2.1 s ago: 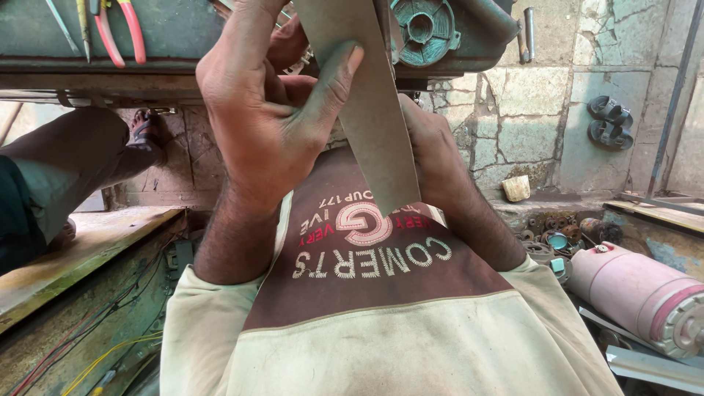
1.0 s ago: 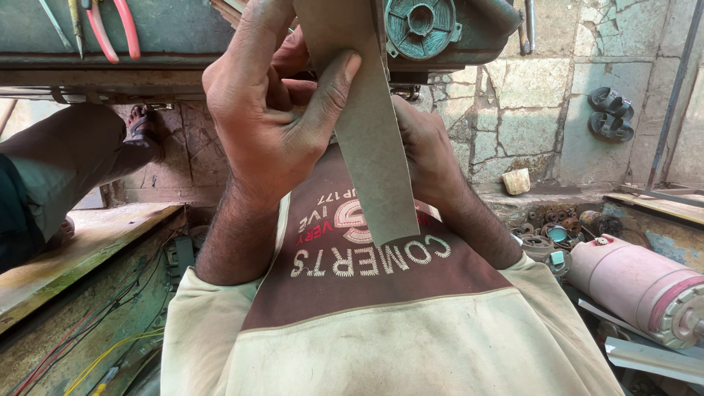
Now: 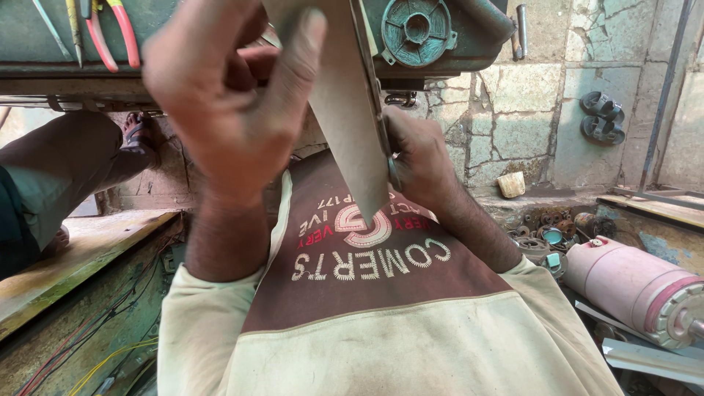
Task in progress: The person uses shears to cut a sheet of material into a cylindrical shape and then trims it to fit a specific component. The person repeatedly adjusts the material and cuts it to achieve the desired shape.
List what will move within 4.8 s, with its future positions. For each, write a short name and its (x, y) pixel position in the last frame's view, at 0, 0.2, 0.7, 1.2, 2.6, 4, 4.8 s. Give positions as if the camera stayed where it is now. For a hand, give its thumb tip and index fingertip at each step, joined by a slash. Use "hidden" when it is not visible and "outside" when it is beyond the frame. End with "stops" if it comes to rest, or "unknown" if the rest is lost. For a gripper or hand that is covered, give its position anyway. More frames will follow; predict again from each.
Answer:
long grey-brown paper strip: (336, 55) (364, 67) (368, 78) (374, 89) (365, 96) (365, 78) (376, 63)
large metal shears: (374, 88) (390, 39) (383, 39) (398, 51) (387, 54) (389, 38) (403, 32)
left hand: (316, 20)/outside (354, 37)/outside (353, 64)/outside (363, 80)/(317, 4) (351, 72)/outside (370, 68)/outside (386, 82)/outside
right hand: (356, 144)/(369, 126) (364, 144)/(363, 117) (365, 147)/(367, 114) (360, 150)/(363, 100) (358, 174)/(358, 107) (355, 137)/(365, 111) (363, 119)/(373, 95)

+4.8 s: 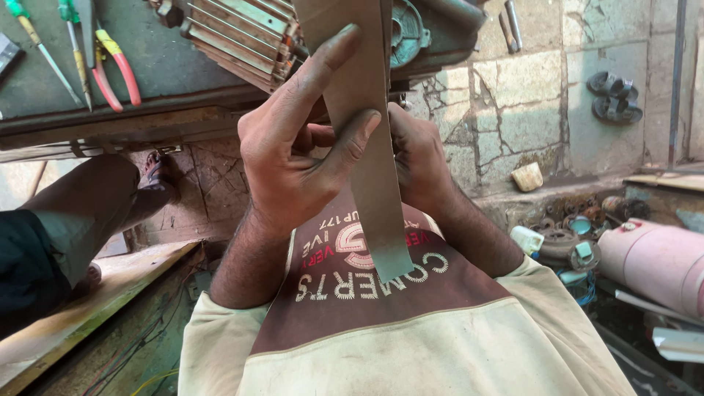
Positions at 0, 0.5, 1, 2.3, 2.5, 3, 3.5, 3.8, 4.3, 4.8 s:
long grey-brown paper strip: (357, 97) (413, 152) (452, 99) (505, 41) (492, 45) (473, 57) (479, 76) (473, 78) (484, 86) (487, 87)
large metal shears: (388, 61) (445, 151) (511, 144) (496, 122) (487, 126) (468, 131) (477, 142) (473, 141) (483, 153) (481, 159)
left hand: (371, 112)/(337, 37) (419, 123)/(416, 69) (455, 83)/(438, 62) (500, 55)/outside (488, 60)/(478, 2) (470, 71)/(462, 5) (476, 105)/(464, 38) (470, 105)/(453, 37) (481, 125)/(461, 41) (481, 129)/(467, 52)
right hand: (359, 144)/(367, 121) (402, 190)/(408, 176) (445, 194)/(465, 183) (511, 197)/(493, 183) (496, 201)/(490, 187) (466, 208)/(469, 189) (470, 210)/(472, 186) (461, 208)/(471, 187) (462, 208)/(463, 168) (456, 198)/(459, 165)

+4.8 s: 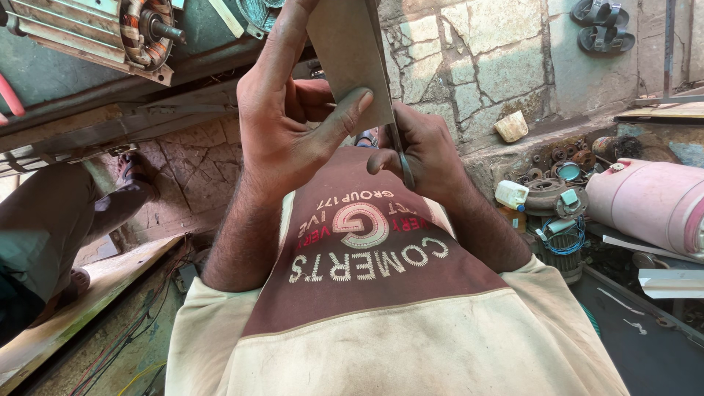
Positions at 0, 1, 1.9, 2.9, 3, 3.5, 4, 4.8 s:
long grey-brown paper strip: (347, 38) (345, 37) (360, 55) (365, 63) (364, 63) (333, 39) (356, 28) hidden
large metal shears: (394, 121) (393, 112) (392, 59) (389, 54) (389, 54) (412, 76) (441, 54) (384, 60)
left hand: (362, 90)/outside (342, 49)/outside (356, 70)/outside (366, 84)/(332, 4) (365, 86)/(330, 7) (336, 60)/(310, 2) (369, 93)/(351, 37) outside/(226, 3)
right hand: (365, 169)/(378, 131) (368, 162)/(367, 113) (368, 142)/(373, 107) (365, 134)/(370, 99) (363, 132)/(368, 100) (404, 123)/(395, 115) (387, 113)/(408, 106) (404, 126)/(390, 109)

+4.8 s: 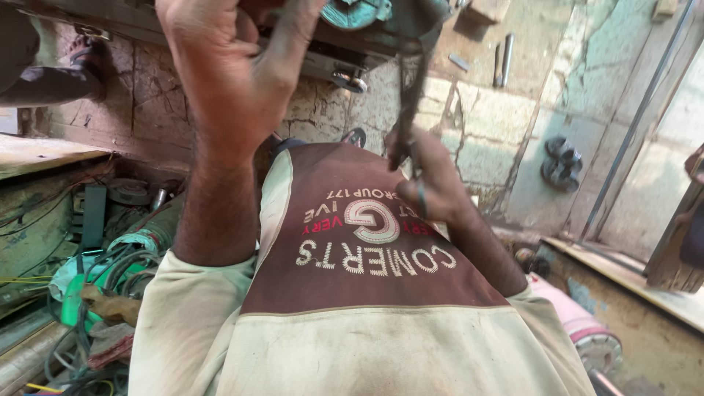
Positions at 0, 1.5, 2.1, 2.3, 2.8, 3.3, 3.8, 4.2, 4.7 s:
long grey-brown paper strip: hidden (398, 16) (537, 41) (534, 62) (542, 50) (494, 31) (422, 9) (475, 26) (430, 25)
large metal shears: (409, 108) (405, 106) (398, 110) (394, 110) (406, 107) (406, 109) (401, 109) (393, 109) (394, 110)
left hand: outside (376, 38)/outside (361, 23)/outside (356, 28)/(342, 7) (370, 23)/outside (365, 24)/(360, 5) (361, 25)/(353, 1) (346, 18)/outside (349, 37)/(338, 14)
right hand: (400, 175)/(391, 150) (385, 180)/(395, 144) (383, 190)/(395, 160) (384, 197)/(398, 164) (387, 197)/(398, 164) (391, 200)/(403, 163) (389, 195)/(395, 167) (380, 193)/(385, 161) (380, 194)/(385, 157)

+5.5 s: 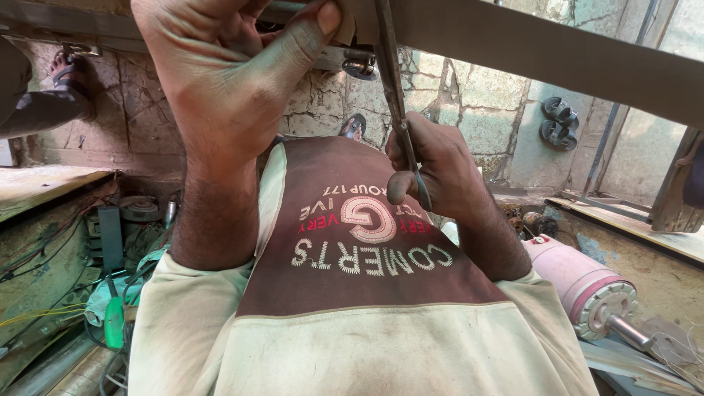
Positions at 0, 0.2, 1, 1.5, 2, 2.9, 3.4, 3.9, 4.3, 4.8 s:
long grey-brown paper strip: (523, 44) (520, 42) (451, 19) (413, 6) (501, 70) (368, 4) (507, 21) (486, 30) outside outside
left hand: (331, 19)/(304, 7) (319, 25)/(270, 48) (345, 1)/outside (321, 19)/outside outside (302, 9)/outside outside outside outside outside
right hand: (398, 195)/(405, 155) (398, 193)/(407, 154) (386, 188)/(391, 156) (389, 186)/(386, 144) (396, 190)/(402, 149) (395, 182)/(391, 143) (396, 184)/(402, 148) (407, 187)/(410, 147) (397, 179)/(390, 139) (392, 171)/(395, 140)

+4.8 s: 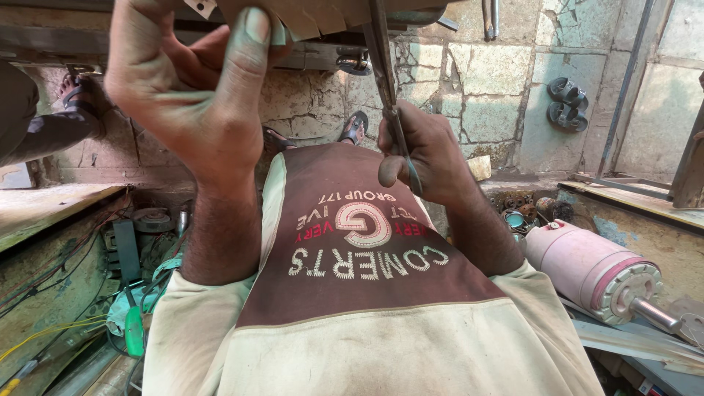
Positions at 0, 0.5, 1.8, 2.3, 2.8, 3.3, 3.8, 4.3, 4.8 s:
long grey-brown paper strip: (341, 13) (344, 14) (434, 32) (283, 9) (314, 9) (319, 14) (282, 8) (295, 11) (304, 11)
left hand: (249, 13)/outside (259, 5)/outside (267, 7)/outside (241, 7)/outside (248, 18)/outside (212, 6)/(192, 9) (198, 3)/outside (211, 17)/outside (192, 4)/outside
right hand: (388, 176)/(391, 143) (394, 182)/(405, 147) (397, 180)/(410, 146) (395, 185)/(389, 143) (384, 175)/(391, 142) (398, 173)/(423, 140) (393, 181)/(389, 140) (387, 177)/(385, 137) (384, 176)/(397, 143)

